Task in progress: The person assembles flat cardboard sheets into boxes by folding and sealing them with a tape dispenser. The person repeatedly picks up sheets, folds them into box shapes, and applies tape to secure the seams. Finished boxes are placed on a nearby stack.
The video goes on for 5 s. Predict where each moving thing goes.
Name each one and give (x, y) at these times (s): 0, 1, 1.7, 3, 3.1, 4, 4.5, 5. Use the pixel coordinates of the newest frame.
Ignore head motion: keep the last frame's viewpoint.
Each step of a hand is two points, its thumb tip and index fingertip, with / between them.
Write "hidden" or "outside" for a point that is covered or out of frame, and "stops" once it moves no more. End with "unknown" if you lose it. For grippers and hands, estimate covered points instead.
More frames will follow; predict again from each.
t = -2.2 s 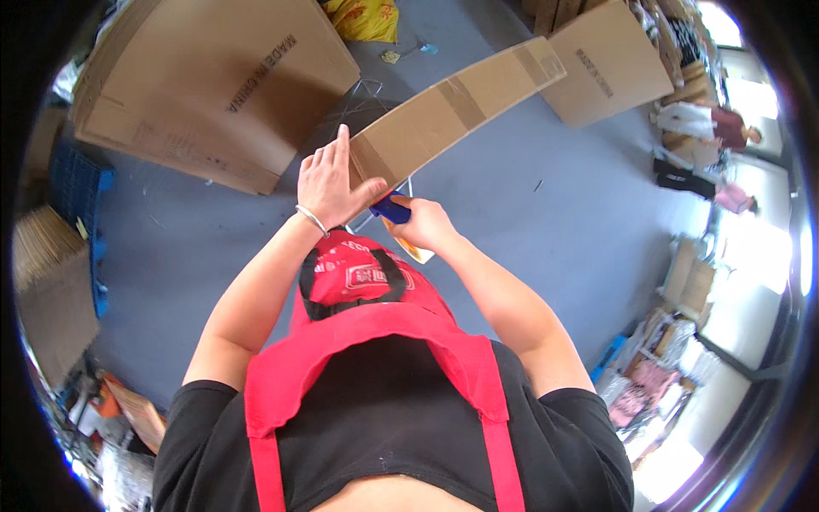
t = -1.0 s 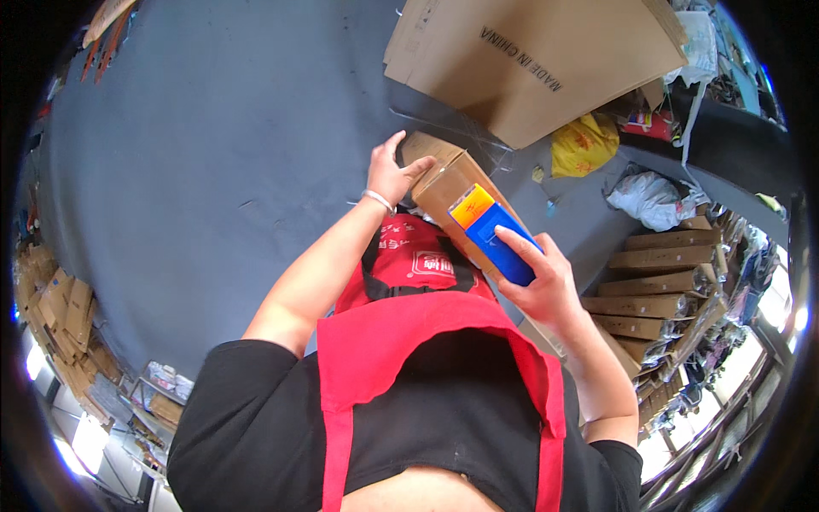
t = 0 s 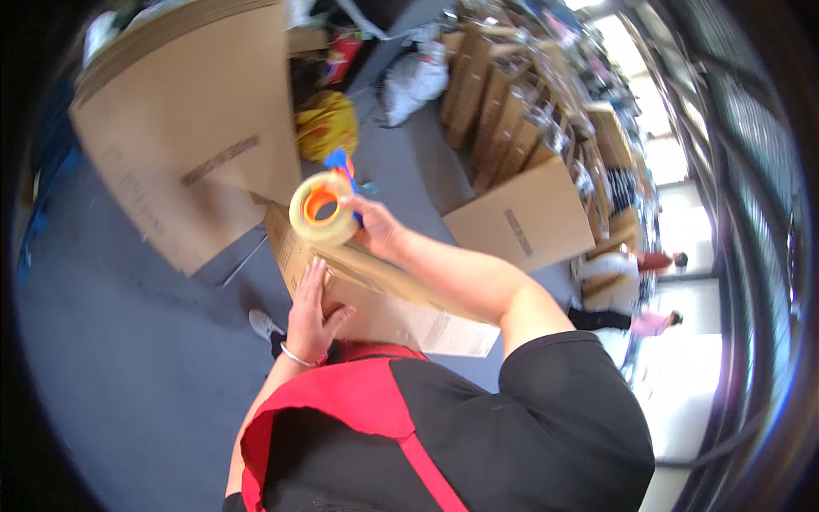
blue and orange tape dispenser: (328, 202) (593, 334) (487, 359) (443, 320) (433, 307) (395, 308) (501, 353) (441, 422)
brown cardboard box: (377, 294) (509, 210) (514, 248) stops
brown cardboard box: (192, 141) (192, 141) (192, 141) (192, 141) (192, 141) (216, 163) (306, 316) (311, 326)
left hand: (347, 312)/(318, 266) (539, 291)/(555, 258) (536, 199)/(540, 192) (216, 46)/(198, 31) (204, 55)/(188, 38) (207, 103)/(194, 102) (347, 357)/(341, 350) (285, 216)/(287, 205)
right hand: (345, 199)/(335, 201) (584, 338)/(585, 340) (485, 354)/(481, 358) (440, 310)/(447, 315) (433, 301)/(439, 305) (405, 300)/(419, 301) (476, 400)/(483, 369) (429, 436)/(427, 425)

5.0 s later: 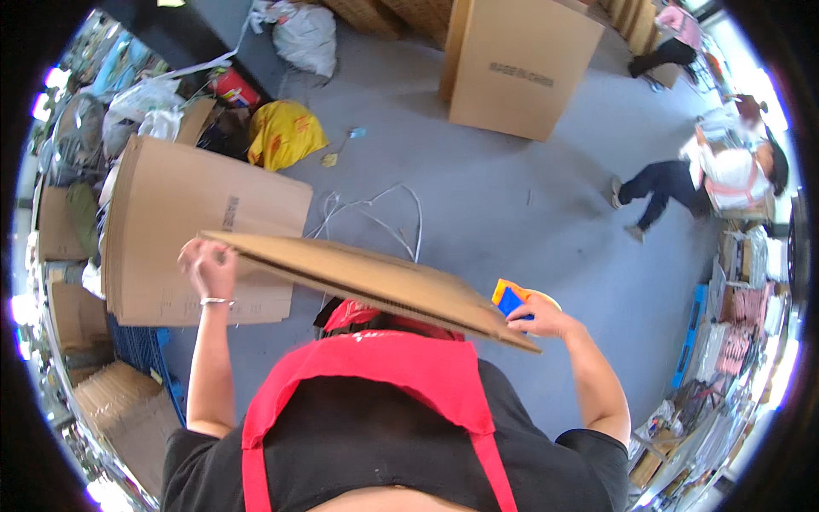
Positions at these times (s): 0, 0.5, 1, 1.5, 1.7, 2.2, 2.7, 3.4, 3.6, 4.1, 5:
blue and orange tape dispenser: (520, 303) (496, 323) (510, 319) (595, 292) (608, 278) (576, 265) (560, 265) (461, 185) (472, 178) (503, 171) (606, 199)
brown cardboard box: (371, 284) (378, 290) (379, 284) (406, 261) (432, 257) (432, 253) (439, 244) (403, 228) (390, 222) (434, 209) (446, 202)
left hand: (227, 254)/(219, 250) (211, 251)/(215, 245) (229, 251)/(231, 240) (221, 236)/(234, 225) (293, 252)/(287, 241) (334, 281)/(324, 258) (372, 236)/(388, 220) (384, 248)/(388, 204) (370, 243)/(373, 224) (356, 227)/(395, 176) (407, 225)/(426, 181)
right hand: (510, 329)/(508, 315) (491, 361)/(488, 332) (500, 356)/(496, 333) (575, 288)/(578, 300) (573, 269)/(581, 274) (542, 254)/(551, 247) (546, 254)/(548, 260) (471, 203)/(468, 194) (472, 215)/(461, 206) (491, 208)/(488, 190) (584, 187)/(601, 193)

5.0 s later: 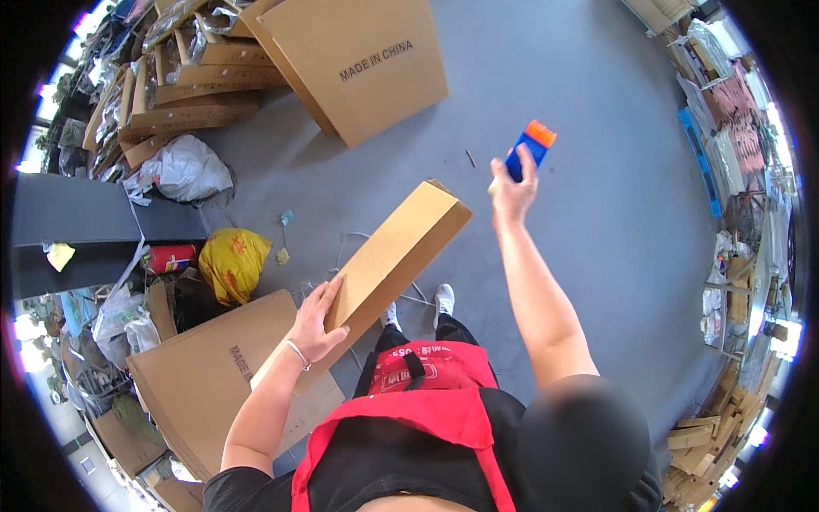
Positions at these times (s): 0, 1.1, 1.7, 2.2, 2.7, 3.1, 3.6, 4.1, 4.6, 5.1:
blue and orange tape dispenser: (527, 154) (451, 171) (479, 197) (465, 239) (477, 261) (448, 264) (444, 264) (447, 274) (474, 303) (438, 287)
brown cardboard box: (371, 275) (374, 281) (344, 316) (330, 314) (326, 282) (326, 282) (326, 282) (367, 290) (360, 301) (357, 308)
left hand: (346, 334)/(336, 280) (405, 321)/(395, 270) (410, 282)/(402, 243) (406, 274)/(402, 245) (424, 228)/(426, 223) (410, 230)/(422, 235) (368, 204)/(368, 204) (380, 224)/(360, 209) (388, 293)/(384, 243) (397, 290)/(383, 251)
right hand: (494, 161)/(519, 147) (439, 186)/(455, 174) (461, 197)/(475, 189) (487, 234)/(475, 223) (484, 295)/(508, 241) (464, 306)/(460, 258) (465, 303)/(447, 269) (468, 306)/(454, 274) (486, 331)/(471, 302) (448, 309)/(439, 277)

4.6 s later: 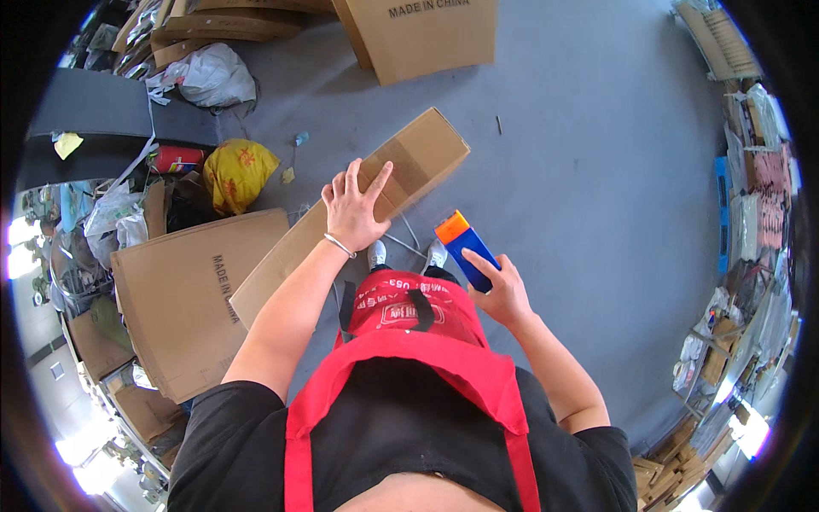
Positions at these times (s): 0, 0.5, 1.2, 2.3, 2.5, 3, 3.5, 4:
blue and orange tape dispenser: (467, 251) (435, 226) (340, 303) (370, 314) (379, 327) (385, 297) (410, 320) (430, 337)
brown cardboard box: (352, 215) (346, 222) (307, 234) (328, 235) (328, 248) (329, 232) (337, 227) (334, 221)
left hand: (382, 218)/(392, 164) (393, 216)/(389, 171) (274, 197)/(282, 210) (324, 276)/(297, 225) (319, 279)/(309, 230) (334, 279)/(323, 231) (359, 266)/(333, 214) (364, 245)/(337, 205)
right hand: (471, 284)/(464, 248) (439, 251)/(439, 217) (346, 341)/(336, 311) (375, 344)/(366, 319) (385, 357)/(379, 329) (369, 296)/(380, 281) (419, 337)/(430, 326) (412, 342)/(426, 332)

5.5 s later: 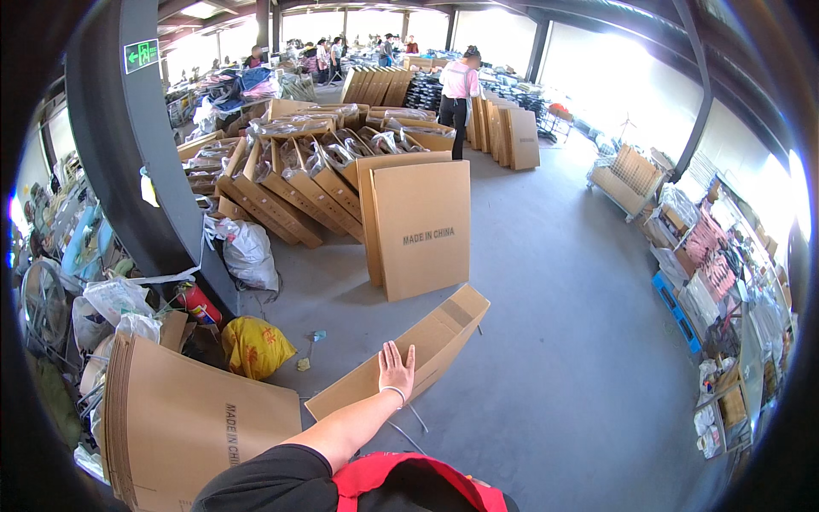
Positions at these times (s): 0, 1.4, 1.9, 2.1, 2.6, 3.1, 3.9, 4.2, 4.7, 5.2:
blue and orange tape dispenser: hidden hidden (462, 437) (456, 430) (444, 434) (443, 431) (439, 430) (438, 431) (435, 426) (427, 429)
left hand: (406, 372)/(408, 344) (421, 387)/(414, 348) (419, 388)/(411, 359) (411, 392)/(402, 364) (402, 395)/(392, 365) unknown

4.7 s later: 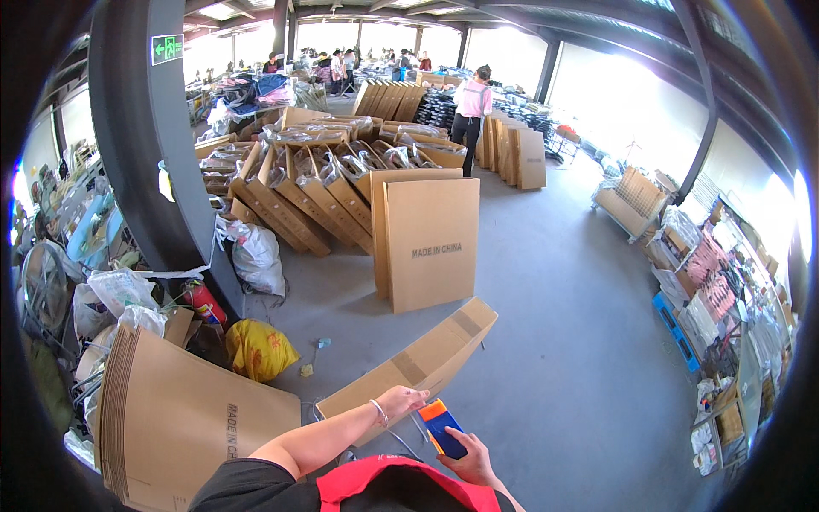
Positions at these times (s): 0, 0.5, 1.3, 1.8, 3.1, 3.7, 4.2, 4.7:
blue and orange tape dispenser: (443, 429) (436, 431) (432, 436) (430, 436) (423, 433) (420, 434) stops
left hand: (428, 391)/(427, 399) (419, 399)/(424, 406) (413, 408)/(418, 410) (413, 406)/(416, 410) (406, 405)/(410, 407) (403, 407)/(407, 408) stops
right hand: (437, 458)/(448, 429) (433, 461)/(441, 433) (430, 465)/(437, 437) (427, 466)/(434, 437) (423, 463)/(428, 434) (420, 464)/(426, 436) stops

